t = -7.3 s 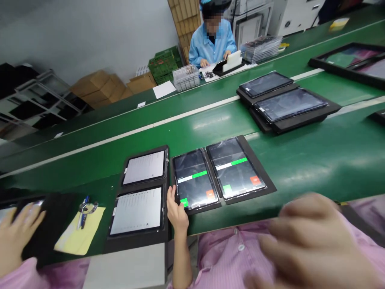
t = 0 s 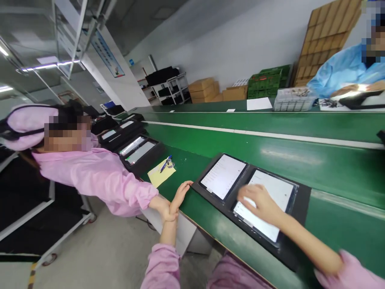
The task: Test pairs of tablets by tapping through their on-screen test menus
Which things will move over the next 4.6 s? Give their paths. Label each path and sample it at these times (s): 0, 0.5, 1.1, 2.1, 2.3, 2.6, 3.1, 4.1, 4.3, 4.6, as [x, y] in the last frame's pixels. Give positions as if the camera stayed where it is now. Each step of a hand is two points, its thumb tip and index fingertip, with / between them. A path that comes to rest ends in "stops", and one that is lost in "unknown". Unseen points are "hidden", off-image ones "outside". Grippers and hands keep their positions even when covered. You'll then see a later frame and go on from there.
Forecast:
black foam tray holding two tablets: [244, 191] [245, 196] [246, 196] [247, 196] [247, 193] [260, 209] [262, 215] [261, 215] [263, 211] [263, 211]
left hand: [190, 185]/[194, 182] [182, 200]/[192, 188] [196, 183]/[200, 178] [201, 172]/[203, 166] [207, 161]/[211, 163] [217, 178]/[216, 173] [218, 182]/[216, 178] [255, 181]/[257, 173] [253, 178]/[253, 186] [235, 160]/[244, 160]
right hand: [238, 199]/[237, 203] [237, 187]/[236, 185] [308, 210]/[299, 205] [289, 217]/[279, 206] [280, 217]/[273, 207] [322, 244]/[315, 220] [330, 245]/[319, 221] [323, 196]/[306, 190] [324, 195]/[308, 203] [328, 193]/[308, 189]

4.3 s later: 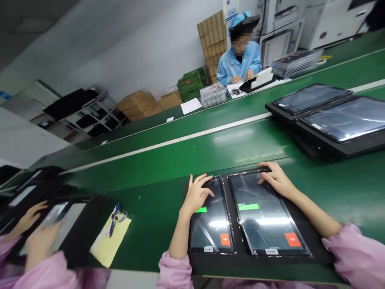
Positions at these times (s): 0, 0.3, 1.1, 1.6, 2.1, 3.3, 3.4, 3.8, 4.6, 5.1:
left hand: [211, 190]/[216, 193] [188, 180]/[200, 171] [208, 189]/[215, 180] [220, 175]/[223, 173] [228, 177]/[224, 179] [227, 180]/[230, 176] [220, 176]/[225, 173] [216, 182]/[223, 172] [210, 196]/[217, 193] [222, 209]/[224, 195]
right hand: [262, 173]/[257, 182] [263, 170]/[252, 171] [269, 172]/[264, 184] [270, 167]/[262, 177] [270, 166]/[259, 175] [279, 157]/[270, 165] [272, 162]/[270, 165] [268, 171]/[263, 168] [294, 199]/[284, 192] [296, 192]/[289, 184]

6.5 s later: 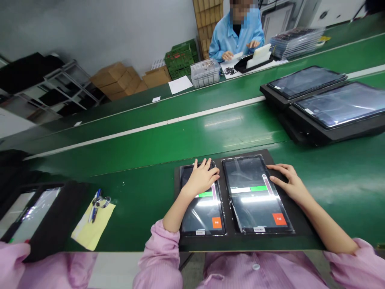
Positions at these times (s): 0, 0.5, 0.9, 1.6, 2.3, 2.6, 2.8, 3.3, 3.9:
black foam tray holding two tablets: [225, 197] [225, 197] [224, 202] [225, 203] [226, 203] [227, 195] [227, 180] [224, 175] [227, 169]
left hand: [218, 176]/[217, 175] [208, 168]/[212, 162] [180, 169]/[184, 169] [182, 173]/[183, 170] [178, 173]/[183, 168] [180, 168]/[186, 163] [183, 159]/[187, 154] [190, 199]/[180, 166] [194, 202]/[186, 167]
right hand: [270, 175]/[266, 168] [270, 176]/[269, 173] [271, 177]/[270, 175] [271, 177]/[270, 174] [271, 177]/[270, 170] [272, 172]/[271, 165] [266, 156]/[267, 149] [249, 193]/[238, 198] [247, 193]/[245, 200]

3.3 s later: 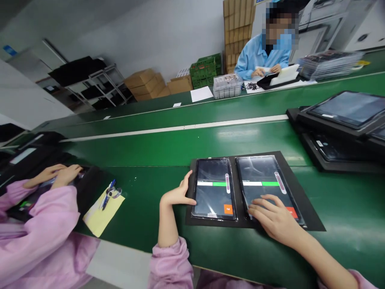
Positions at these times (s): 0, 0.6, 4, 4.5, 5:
black foam tray holding two tablets: [237, 189] [241, 184] [241, 184] [314, 201] [287, 148]
right hand: [261, 215]/[247, 217] [258, 213]/[255, 221] [318, 247]/[299, 221] outside unknown

